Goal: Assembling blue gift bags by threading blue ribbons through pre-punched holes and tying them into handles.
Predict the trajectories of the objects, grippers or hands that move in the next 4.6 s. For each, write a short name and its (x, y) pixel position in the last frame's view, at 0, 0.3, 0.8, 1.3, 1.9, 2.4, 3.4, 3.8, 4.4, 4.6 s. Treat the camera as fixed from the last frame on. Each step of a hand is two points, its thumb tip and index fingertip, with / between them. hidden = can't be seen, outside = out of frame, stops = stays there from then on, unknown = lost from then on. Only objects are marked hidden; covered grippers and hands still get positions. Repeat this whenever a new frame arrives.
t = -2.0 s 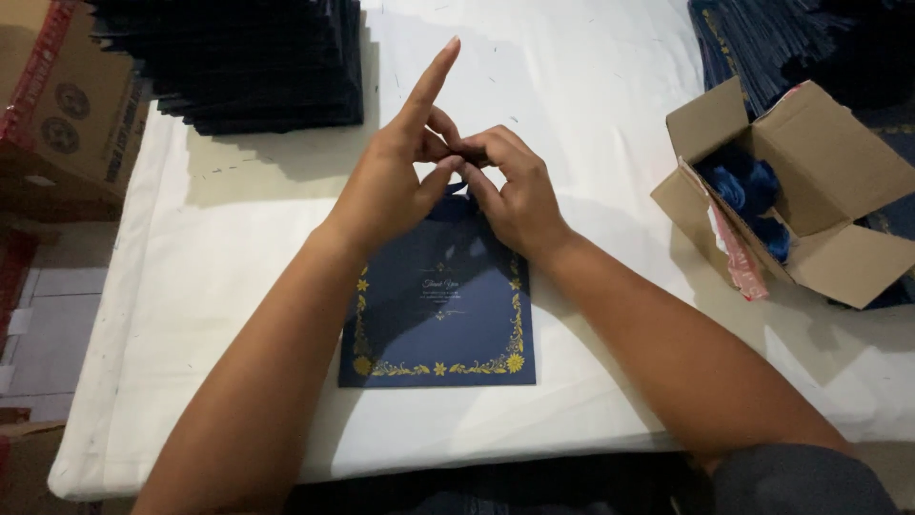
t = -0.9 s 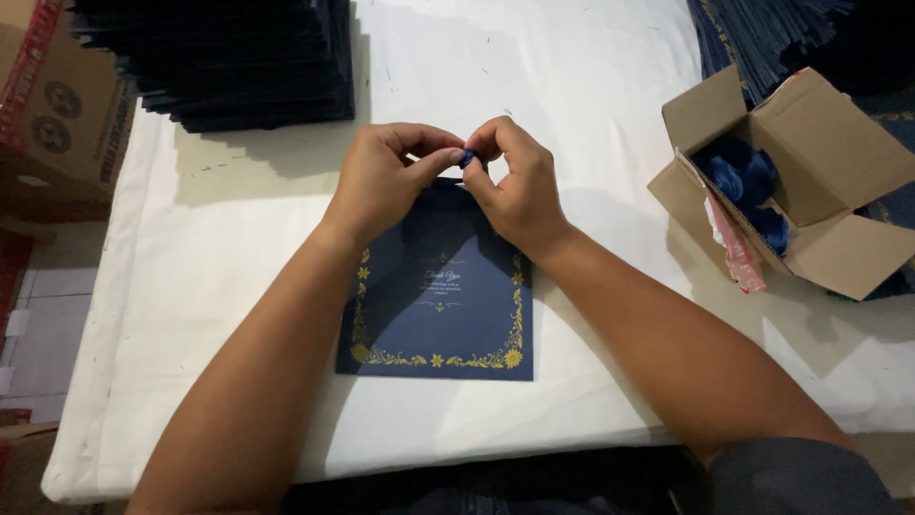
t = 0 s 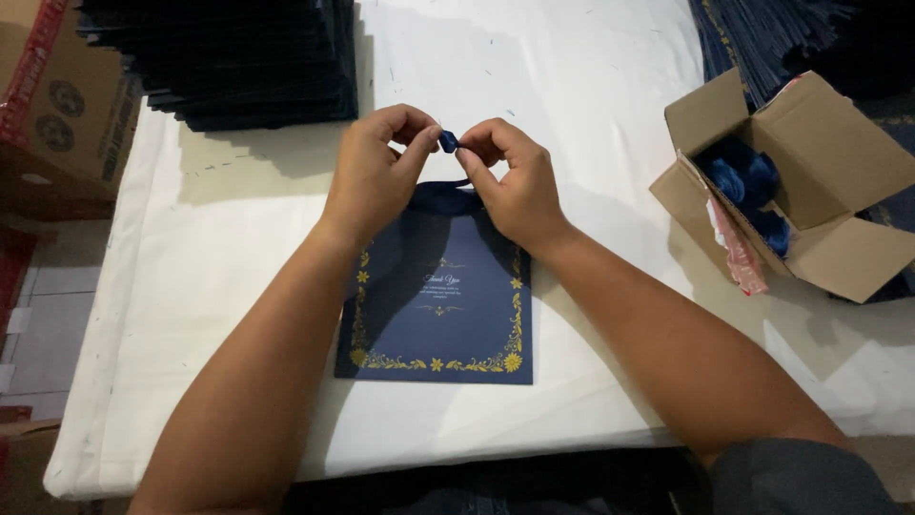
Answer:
blue satin ribbon: (452, 154) (450, 150) (465, 185) (467, 177) (465, 175) (463, 173) (463, 159) (474, 150) stops
left hand: (438, 128)/(442, 136) (431, 122)/(439, 134) (457, 135)/(461, 143) (451, 134)/(463, 140) (451, 140)/(453, 141) (447, 141)/(454, 145) (443, 117)/(443, 125) (485, 164)/(484, 135) (481, 161)/(482, 183) (483, 156)/(486, 130)
right hand: (460, 148)/(460, 150) (460, 148)/(460, 154) (459, 145)/(461, 148) (466, 143)/(470, 145) (460, 147)/(469, 141) (461, 149)/(461, 150) (466, 150)/(467, 154) (473, 133)/(482, 129) (489, 119)/(508, 113) (488, 119)/(502, 105)

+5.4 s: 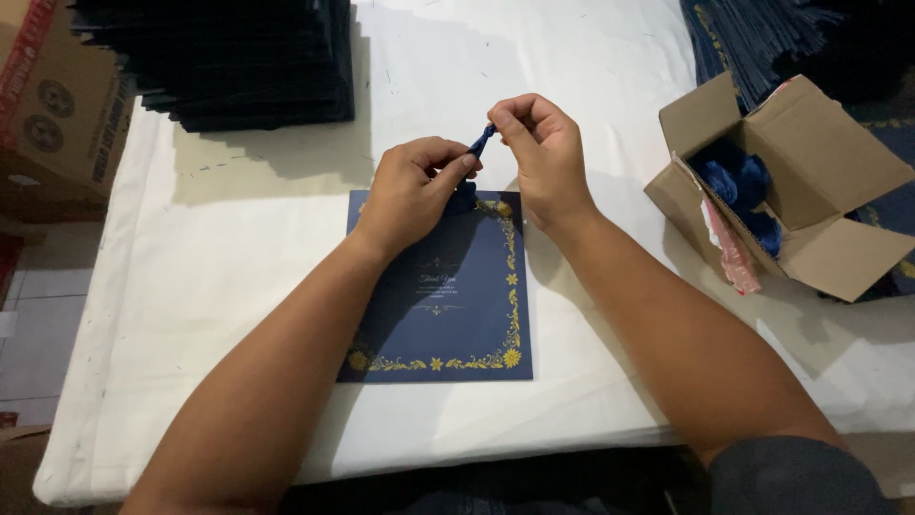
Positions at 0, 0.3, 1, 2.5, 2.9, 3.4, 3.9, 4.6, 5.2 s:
navy gift bag with gold border: (436, 285) (436, 285) (433, 286) (580, 356) (543, 338) (550, 347) (568, 345) (618, 184) (496, 284)
blue satin ribbon: (476, 149) (479, 150) (470, 162) (641, 318) (543, 415) (563, 396) (570, 371) (514, 84) hidden
left hand: (469, 159)/(478, 171) (472, 161)/(481, 173) (450, 139)/(444, 103) (441, 403)/(479, 405) (446, 432)/(479, 427) (466, 431)/(494, 413) (481, 377)/(492, 381) (437, 140)/(417, 107) (460, 227)/(457, 171)
right hand: (495, 110)/(494, 118) (500, 110)/(499, 117) (506, 102)/(504, 115) (728, 307)/(807, 312) (563, 406)/(546, 356) (613, 407)/(607, 349) (614, 405)/(633, 368) (643, 294)/(675, 233) (587, 372)/(598, 280)

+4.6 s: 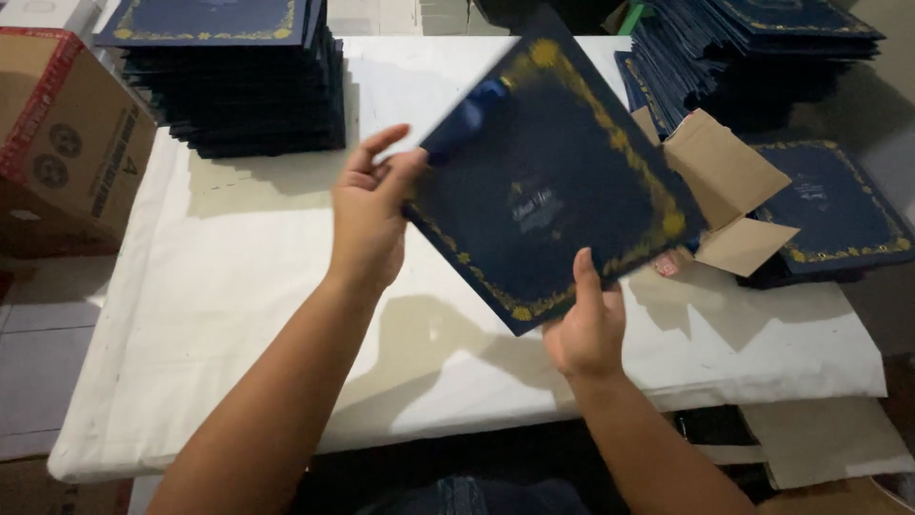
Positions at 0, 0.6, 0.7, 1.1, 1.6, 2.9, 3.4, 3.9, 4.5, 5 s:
navy gift bag with gold border: (550, 179) (467, 271) (464, 285) stops
blue satin ribbon: hidden hidden hidden hidden hidden hidden (474, 165) (459, 270) (501, 230) (588, 223)
left hand: (417, 155)/(402, 131) (438, 228)/(435, 184) (469, 274)/(463, 213) (473, 283)/(479, 223) (472, 281)/(477, 222) (471, 279)/(474, 205) (457, 220)/(462, 214) (452, 234)/(461, 240) (461, 238)/(455, 258) (475, 238)/(498, 225)
right hand: (580, 269)/(606, 225) (542, 337)/(548, 262) (686, 190)/(693, 197) (686, 240)/(687, 229) (682, 230)/(690, 220) unknown

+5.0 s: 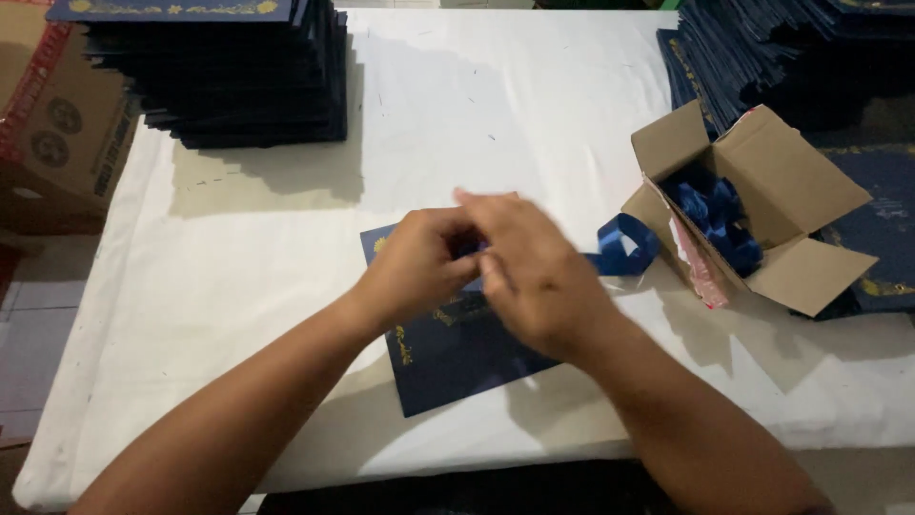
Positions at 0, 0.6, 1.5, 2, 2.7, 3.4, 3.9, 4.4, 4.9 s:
navy gift bag with gold border: (460, 320) (460, 320) (460, 320) (460, 320) (460, 320) (460, 320) (460, 320) (472, 307) (457, 342)
left hand: (479, 258)/(506, 243) (471, 225)/(468, 237) (468, 219)/(468, 213) (466, 225)/(473, 216) (456, 230)/(465, 223) (465, 229)/(470, 200) (465, 232)/(471, 241) (472, 238)/(467, 207) (446, 259)/(442, 243)
right hand: (484, 256)/(460, 194) (473, 227)/(475, 210) (485, 218)/(479, 221) (486, 221)/(479, 219) (477, 227)/(467, 229) (480, 212)/(474, 219) (476, 225)/(471, 226) (500, 205)/(498, 211) (467, 242)/(474, 243)

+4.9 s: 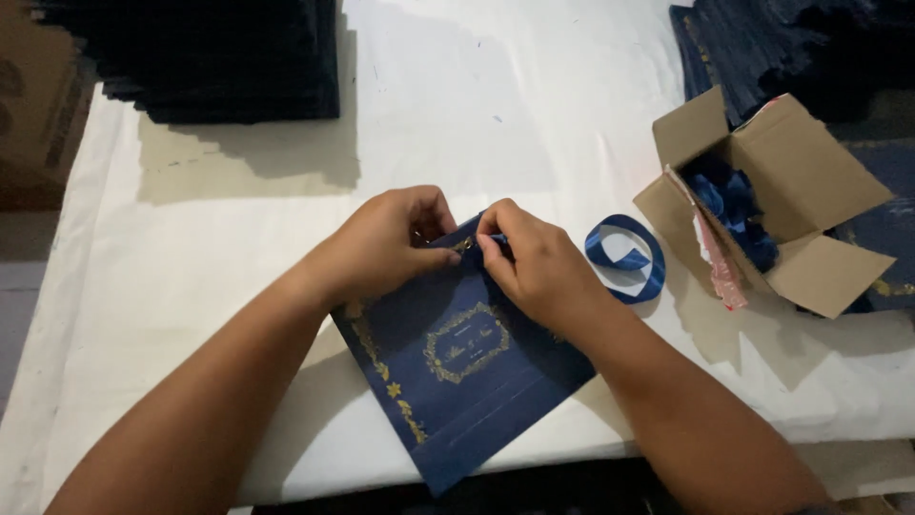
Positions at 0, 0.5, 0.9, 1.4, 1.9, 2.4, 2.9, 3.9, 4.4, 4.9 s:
blue satin ribbon: (623, 260) (621, 262) (619, 256) (601, 248) (493, 254) (474, 211) (323, 166) (431, 238) (485, 243) (487, 229)
left hand: (454, 256)/(449, 238) (441, 227)/(456, 234) (460, 254)/(460, 244) (398, 188)/(404, 150) (471, 232)/(479, 207) (475, 189)/(476, 196) (133, 28)/(233, 65) (495, 253)/(476, 233) (462, 226)/(455, 236) (468, 233)/(455, 245)
right hand: (479, 239)/(485, 240) (477, 240)/(485, 243) (467, 251)/(478, 249) (468, 264)/(469, 209) (512, 259)/(526, 239) (479, 245)/(486, 251) (487, 228)/(488, 242) (436, 253)/(446, 185) (465, 243)/(482, 178) (460, 251)/(456, 211)

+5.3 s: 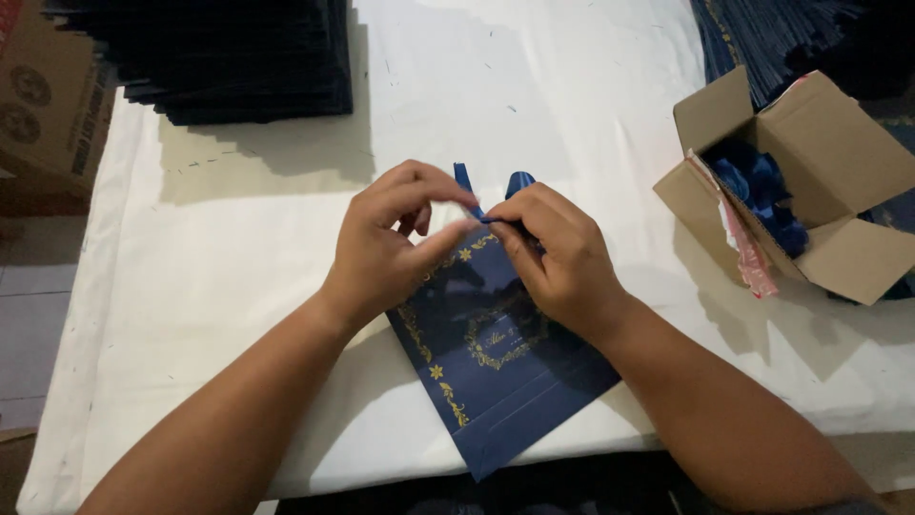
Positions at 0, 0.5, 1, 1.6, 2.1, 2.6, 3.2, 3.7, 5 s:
blue satin ribbon: (508, 200) (521, 193) (526, 192) (526, 189) (527, 189) (527, 188) (523, 189) (533, 195) (543, 208)
left hand: (472, 219)/(475, 200) (476, 216)/(477, 186) (469, 224)/(477, 214) (475, 231)/(486, 217) (473, 228)/(480, 220) (473, 230)/(480, 221) (467, 238)/(479, 229) (463, 235)/(477, 227) (438, 269)/(415, 271)
right hand: (495, 218)/(485, 218) (494, 220)/(487, 225) (495, 218)/(485, 225) (495, 228)/(487, 229) (492, 228)/(486, 221) (495, 231)/(490, 226) (494, 229)/(484, 230) (485, 225)/(483, 227) (470, 261)/(476, 259)

